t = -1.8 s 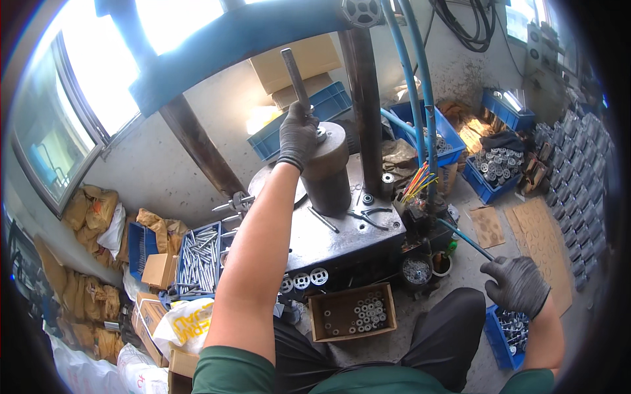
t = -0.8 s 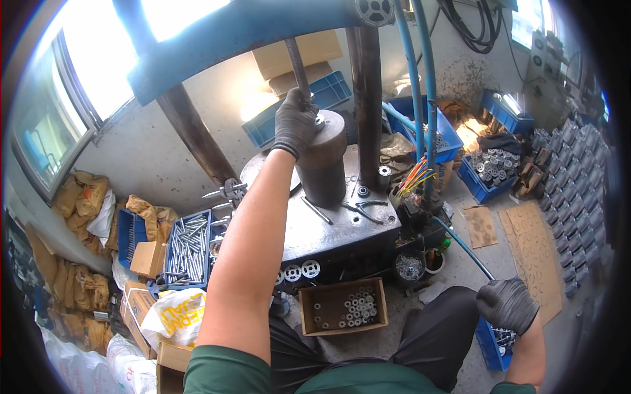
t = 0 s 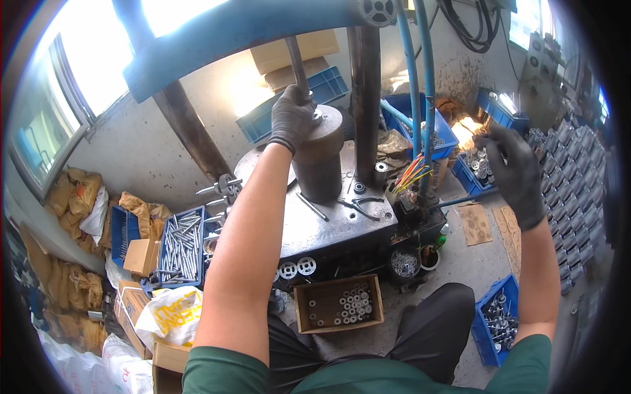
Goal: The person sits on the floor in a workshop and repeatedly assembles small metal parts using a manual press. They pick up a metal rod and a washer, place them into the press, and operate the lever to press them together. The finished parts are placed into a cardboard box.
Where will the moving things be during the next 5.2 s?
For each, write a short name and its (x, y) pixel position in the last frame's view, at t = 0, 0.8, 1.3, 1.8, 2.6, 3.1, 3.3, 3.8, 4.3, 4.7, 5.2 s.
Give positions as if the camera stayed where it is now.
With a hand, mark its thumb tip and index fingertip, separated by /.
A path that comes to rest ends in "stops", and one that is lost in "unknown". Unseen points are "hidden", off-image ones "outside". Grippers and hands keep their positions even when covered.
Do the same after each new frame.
blue press lever with ball knob: (471, 197) (460, 246) (459, 247) (460, 241) (459, 239) (464, 185) (464, 179) (469, 198) (475, 233) stops
steel pressing sleeve tube: (298, 64) (298, 65) (296, 67) (298, 73) (300, 76) (301, 76) (301, 73) (389, 202) (338, 224) stops
steel shaft with fitted wheel: (315, 116) (313, 117) (311, 116) (311, 115) (312, 116) (314, 117) (315, 116) (344, 195) (359, 265) (360, 273) (315, 262)
left hand: (311, 102)/(307, 95) (296, 98)/(308, 92) (299, 99)/(307, 93) (302, 100)/(310, 93) (305, 100)/(312, 93) (310, 102)/(311, 91) (316, 105)/(316, 91) (364, 200)/(361, 183) (352, 239)/(361, 247) (354, 249)/(361, 259) (302, 253)/(301, 250)
right hand: (492, 150)/(490, 131) (478, 301)/(477, 295) (476, 303)/(481, 300) (479, 292)/(480, 285) (486, 283)/(482, 275) (477, 116)/(480, 112) (461, 109)/(469, 93) (482, 153)/(487, 143) (440, 281)/(439, 267) (382, 251)/(382, 240) (360, 250)/(361, 242)

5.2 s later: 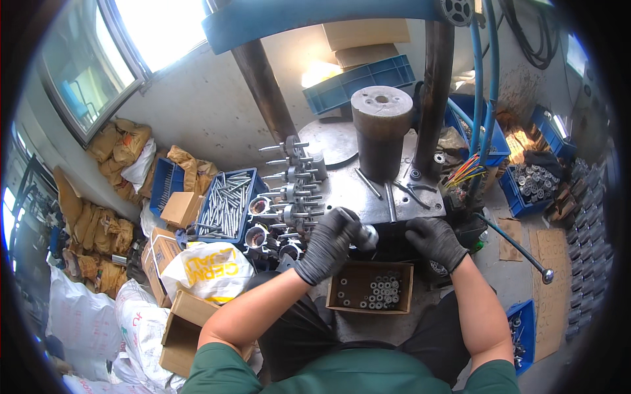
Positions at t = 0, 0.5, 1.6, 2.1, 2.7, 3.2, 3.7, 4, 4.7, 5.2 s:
steel shaft with fitted wheel: (365, 235) (280, 163) stops
thin pointed steel shaft: (368, 182) (368, 182) (364, 183) (366, 193) (361, 195) (374, 210) (404, 248) (407, 246) (408, 237) (402, 239)
small metal washer: hidden hidden hidden hidden hidden hidden (410, 223) (411, 229) (406, 238) hidden
left hand: (356, 223)/(355, 221) (265, 157)/(270, 160) (376, 208)/(372, 202) (372, 217)/(369, 208) (368, 220)/(363, 208) (373, 215)/(381, 217) (407, 264)/(409, 257) (405, 265)/(407, 259) (403, 258)/(407, 247) (356, 253)/(356, 256)
right hand: (407, 234)/(409, 226) (402, 233)/(403, 227) (397, 308)/(396, 304) (366, 307)/(366, 302) (367, 304)/(369, 303) (374, 298)/(373, 293) (414, 228)/(409, 217) (420, 227)/(414, 216) (411, 229)/(402, 227) (400, 217)/(394, 216)

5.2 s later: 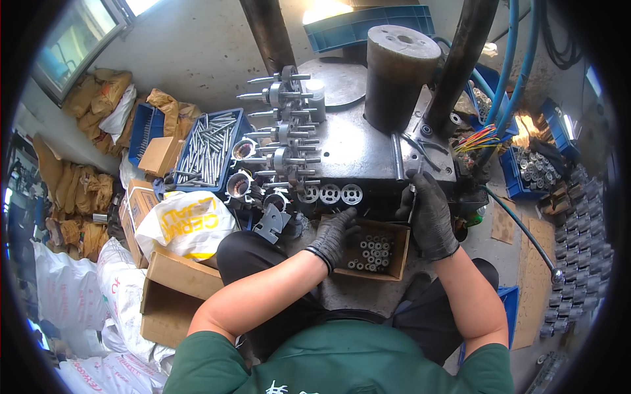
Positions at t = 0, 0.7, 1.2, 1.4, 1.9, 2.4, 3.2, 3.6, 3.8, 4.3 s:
thin pointed steel shaft: (412, 202) hidden hidden hidden hidden (406, 205) (412, 199) (411, 200) (407, 199) (392, 188)
small metal washer: hidden hidden hidden hidden hidden (405, 213) (410, 192) (410, 193) (406, 192) (393, 184)
perforated metal wheel: (351, 194) (348, 192) (345, 191) (361, 196) (383, 200) (415, 163) (412, 35) stops
left hand: (353, 210)/(352, 213) (335, 185)/(345, 183) (335, 184)/(348, 186) (335, 183)/(344, 188) (352, 193)/(353, 195) (412, 229)/(414, 217) (417, 209)/(415, 197) (417, 208)/(414, 188) (412, 207)/(410, 187) (398, 191)/(395, 169)
right hand: (413, 177)/(404, 174) (359, 198)/(360, 192) (357, 209)/(354, 187) (356, 210)/(369, 189) (378, 216)/(389, 187) (411, 173)/(424, 147) (410, 41)/(425, 29) (436, 63)/(442, 46) (499, 157)/(501, 138) (547, 239)/(555, 231)

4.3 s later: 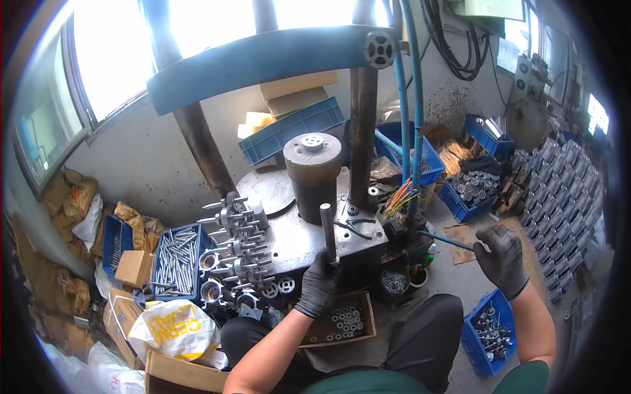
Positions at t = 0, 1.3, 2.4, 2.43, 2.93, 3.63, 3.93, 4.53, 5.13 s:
blue press lever with ball knob: (452, 241) (451, 226) (443, 259) (443, 259) (443, 235) (446, 263) (445, 256) stops
steel pressing sleeve tube: (328, 231) (293, 87) (302, 87) (302, 87) (301, 91) (304, 91) (301, 94) (302, 98) (301, 100)
left hand: (339, 266)/(331, 250) (307, 127)/(299, 118) (316, 126)/(306, 119) (315, 126)/(306, 119) (315, 128)/(306, 121) (319, 128)/(308, 122) (317, 130)/(306, 125) (299, 126)/(305, 119) (303, 126)/(310, 120)
right hand: (479, 244)/(482, 234) (463, 213)/(468, 201) (461, 305)/(469, 305) (461, 305)/(469, 305) (476, 224)/(475, 212) (465, 313)/(470, 309) (467, 298)/(467, 293) (468, 305)/(468, 300) (471, 298)/(466, 291)

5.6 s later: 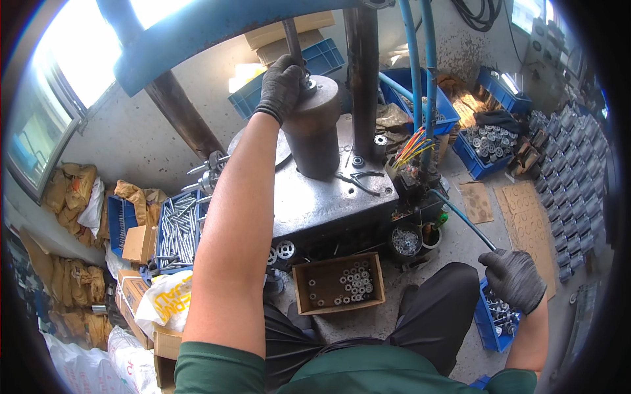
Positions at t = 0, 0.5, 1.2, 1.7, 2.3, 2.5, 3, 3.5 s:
blue press lever with ball knob: (465, 221) (472, 174) (473, 166) (474, 217) stops
steel pressing sleeve tube: (293, 43) (290, 42) (373, 139) (326, 204) stops
thin pointed steel shaft: hidden hidden hidden (346, 249) (357, 264) (345, 271) (217, 200) (213, 199)
perforated metal wheel: (308, 87) (307, 87) (334, 184) (349, 246) (352, 270) (340, 276) (213, 201) (210, 200)
left hand: (296, 70)/(305, 64) (300, 70)/(301, 62) (345, 132)/(346, 113) (345, 225)/(347, 227) (361, 271)/(361, 268) (345, 279)/(341, 270) (194, 201)/(201, 202) (195, 222)/(197, 218)
right hand: (491, 271)/(486, 261) (500, 117)/(501, 110) (492, 102)/(491, 97) (452, 257)/(455, 245) (367, 261)/(365, 252) (361, 256)/(358, 247) (348, 259)/(346, 250) (348, 267)/(346, 257)

